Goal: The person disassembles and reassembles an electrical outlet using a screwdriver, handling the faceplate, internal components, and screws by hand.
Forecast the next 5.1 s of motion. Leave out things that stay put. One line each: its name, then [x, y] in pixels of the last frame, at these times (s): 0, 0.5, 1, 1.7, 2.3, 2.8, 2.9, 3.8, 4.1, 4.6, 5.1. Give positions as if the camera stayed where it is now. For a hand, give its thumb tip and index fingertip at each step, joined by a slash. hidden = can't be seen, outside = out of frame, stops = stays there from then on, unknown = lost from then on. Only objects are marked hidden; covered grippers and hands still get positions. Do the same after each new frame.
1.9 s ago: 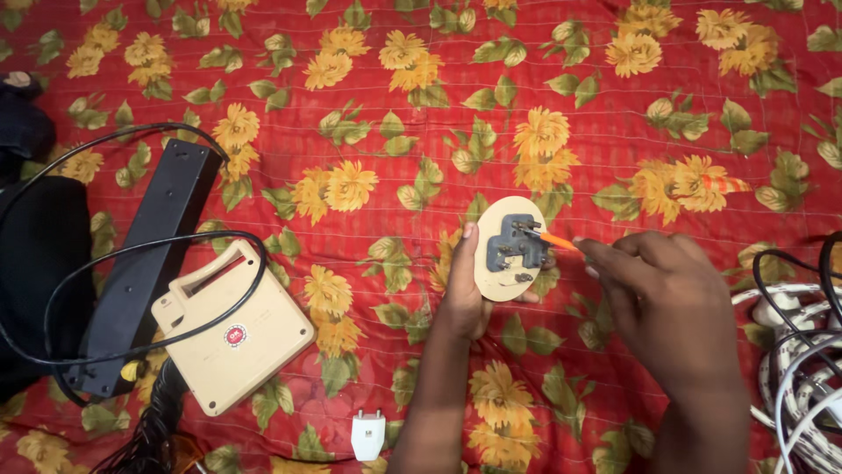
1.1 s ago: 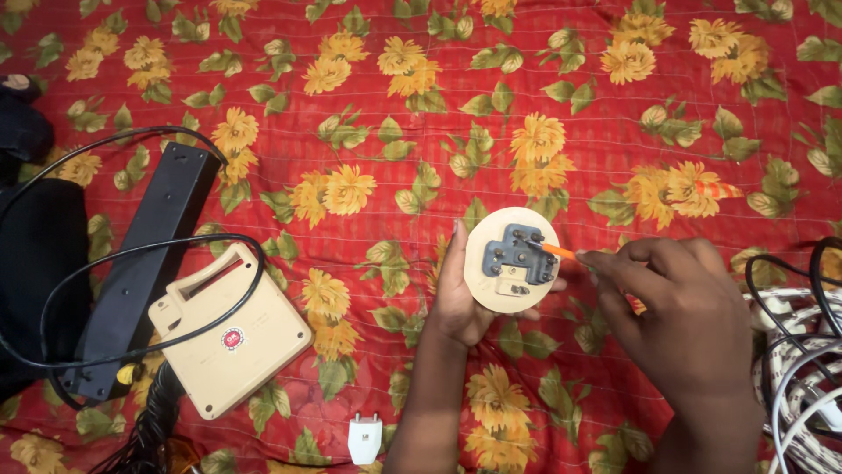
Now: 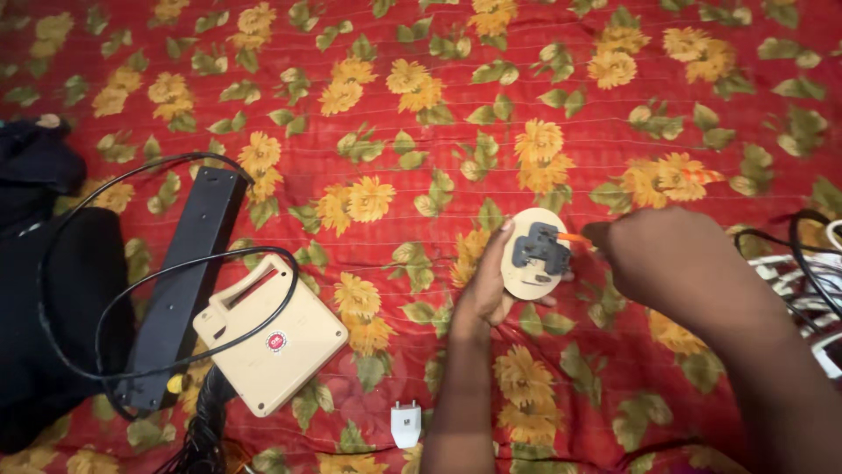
round beige outlet faceplate: [534, 254] [526, 256] [512, 262] outside outside outside outside outside outside outside outside
gray socket terminal block: [541, 249] [531, 250] [515, 262] outside outside outside outside outside outside outside outside
orange and green screwdriver: [580, 238] [554, 234] [574, 269] outside outside outside outside outside outside outside outside
left hand: [503, 220]/[551, 226] [492, 219]/[546, 231] [472, 238]/[521, 237] outside/[634, 418] outside outside outside outside outside outside outside
right hand: [627, 255]/[603, 243] [595, 244]/[560, 223] [593, 281]/[590, 248] outside outside outside outside outside outside outside outside

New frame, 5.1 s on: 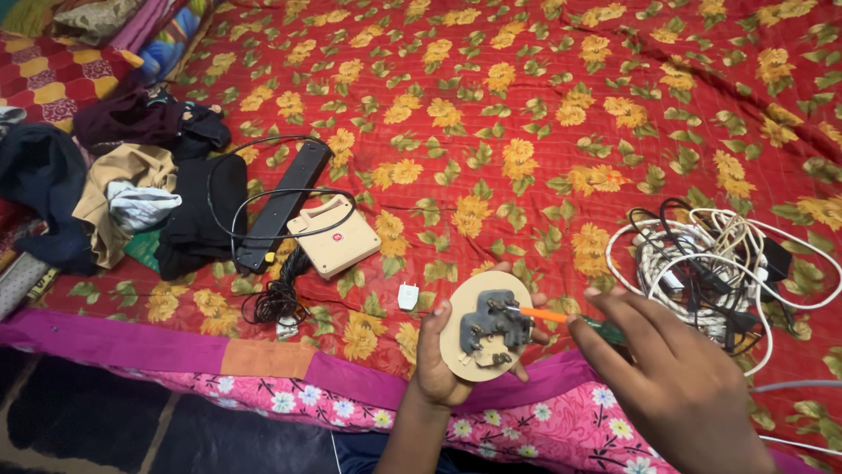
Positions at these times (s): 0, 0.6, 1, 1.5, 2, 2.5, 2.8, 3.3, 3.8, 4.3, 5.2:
round beige outlet faceplate: [485, 327] [485, 319] [492, 314] [498, 317] [497, 321] [497, 323] [497, 325] [496, 323] [496, 323] [490, 321] [435, 316]
gray socket terminal block: [495, 323] [493, 313] [500, 310] [508, 316] [506, 320] [506, 321] [508, 323] [506, 319] [503, 318] [495, 315] [437, 311]
orange and green screwdriver: [570, 320] [558, 309] [554, 327] [576, 329] [571, 332] [565, 327] [564, 319] [650, 324] [562, 341] [537, 325] [505, 282]
left hand: [442, 297]/[507, 265] [440, 286]/[505, 256] [436, 285]/[510, 246] [438, 294]/[517, 249] [439, 297]/[517, 251] [448, 301]/[513, 259] [457, 304]/[515, 261] [445, 290]/[518, 262] [456, 293]/[515, 274] [455, 292]/[505, 280] [394, 312]/[431, 286]
right hand: [606, 349]/[583, 318] [611, 344]/[575, 311] [575, 343]/[564, 313] [590, 339]/[593, 318] [591, 344]/[586, 324] [588, 350]/[584, 322] [602, 341]/[585, 316] [626, 324]/[615, 317] [530, 331]/[529, 305] [517, 318]/[512, 296] [498, 288]/[497, 281]

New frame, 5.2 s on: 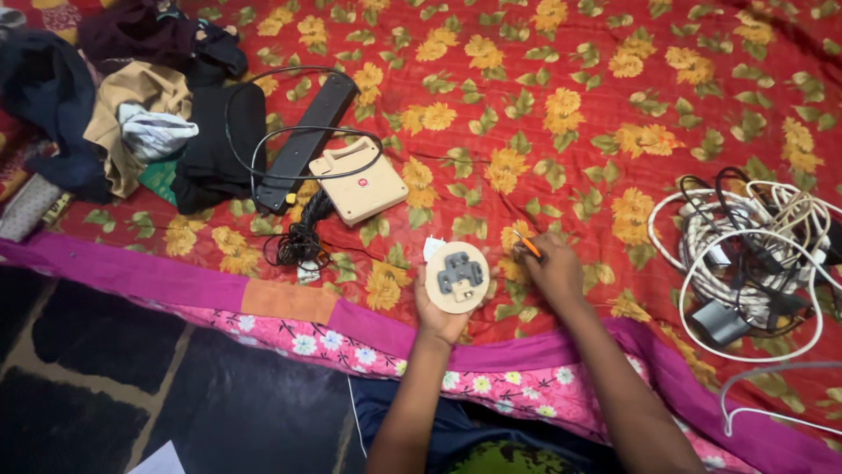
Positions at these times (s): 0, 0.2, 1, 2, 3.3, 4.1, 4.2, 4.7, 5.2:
round beige outlet faceplate: [457, 278] [461, 278] [474, 266] [478, 269] stops
gray socket terminal block: [459, 273] [463, 273] [477, 262] [481, 264] stops
orange and green screwdriver: [533, 249] [535, 250] [524, 310] [496, 291] [489, 285] [487, 283] [487, 282] [496, 281] [497, 282]
left hand: [415, 270]/[455, 246] [423, 265]/[470, 246] [439, 256]/[473, 233] [438, 254]/[478, 234] [447, 257]/[478, 237] [451, 255]/[480, 240] stops
right hand: [524, 255]/[524, 247] [524, 254]/[530, 249] [521, 342]/[517, 301] [507, 310]/[503, 288] [508, 302]/[495, 282] [520, 327]/[509, 305] [527, 309]/[523, 297] [508, 298]/[500, 275] [507, 287]/[499, 281]

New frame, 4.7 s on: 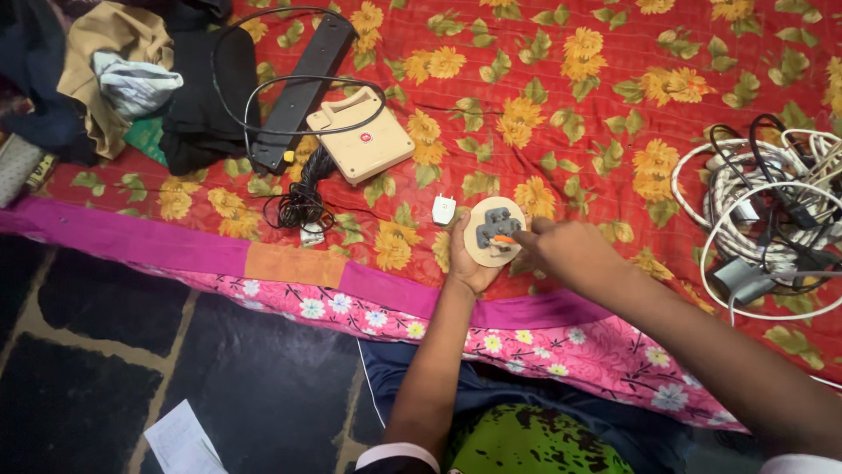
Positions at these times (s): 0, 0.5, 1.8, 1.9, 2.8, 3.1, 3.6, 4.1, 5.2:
orange and green screwdriver: [509, 240] [510, 240] [515, 237] [517, 240] [510, 237] [501, 236] [507, 226] [526, 241] [511, 235]
right hand: [522, 257]/[513, 233] [520, 245]/[512, 239] [528, 251]/[520, 218] [529, 251]/[532, 229] [520, 251]/[519, 243] [520, 250]/[516, 240] [527, 238]/[501, 226] [540, 263]/[537, 241] [537, 258]/[520, 227]

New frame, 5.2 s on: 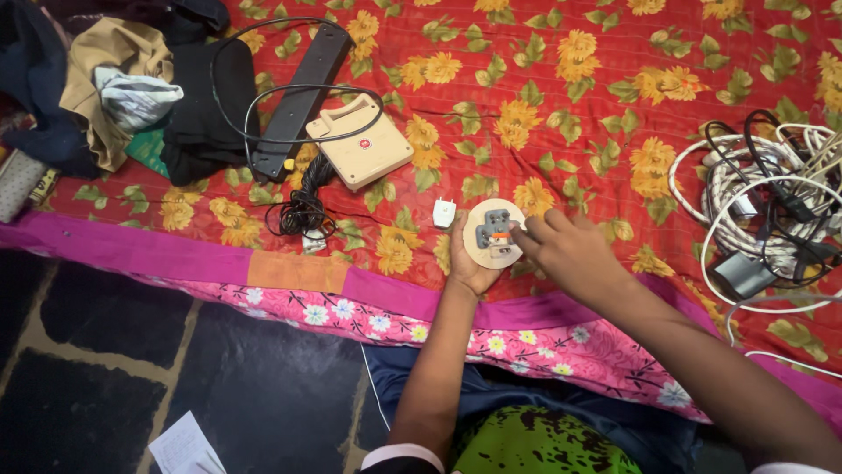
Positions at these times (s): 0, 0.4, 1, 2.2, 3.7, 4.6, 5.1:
orange and green screwdriver: [508, 234] [506, 234] [504, 235] [504, 239] [503, 236] [527, 236] [503, 235]
right hand: [534, 257]/[516, 226] [529, 245]/[512, 224] [529, 250]/[514, 230] [516, 249]/[523, 238] [535, 255]/[511, 229] [539, 258]/[546, 243] [488, 250]/[499, 237]

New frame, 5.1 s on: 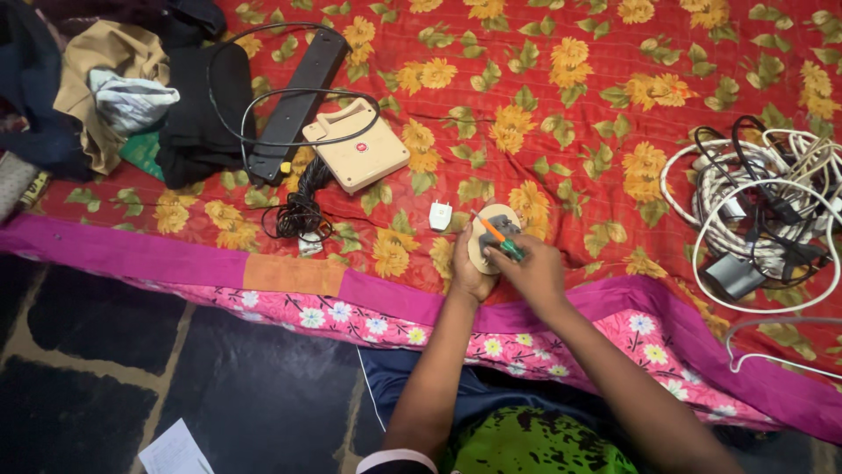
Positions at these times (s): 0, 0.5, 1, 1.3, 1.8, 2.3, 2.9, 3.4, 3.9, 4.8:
round beige outlet faceplate: [493, 238] [496, 236] [483, 235] [481, 235] [482, 235] [480, 236] [481, 234] [481, 235] [483, 236] [475, 235]
gray socket terminal block: [499, 234] [504, 235] [504, 234] [503, 233] [502, 232] [501, 233] [563, 230] [568, 231] [597, 212] [598, 210]
orange and green screwdriver: [500, 237] [504, 231] [527, 226] [534, 224] [539, 200] [521, 223] [568, 242] [572, 243] [611, 206] [652, 236]
left hand: [465, 224]/[494, 203] [471, 226]/[495, 206] [448, 218]/[484, 198] [445, 217]/[481, 198] [439, 219]/[481, 199] [440, 221]/[477, 202] [439, 219]/[477, 197] [440, 219]/[477, 197] [440, 221]/[477, 198] [429, 224]/[472, 200]
right hand: [486, 252]/[496, 240] [493, 250]/[506, 246] [517, 241]/[518, 244] [522, 240]/[518, 240] [532, 210]/[540, 207] [494, 260]/[526, 217] [608, 231]/[556, 232] [613, 233]/[560, 234] [587, 225]/[630, 200] [647, 252]/[675, 237]

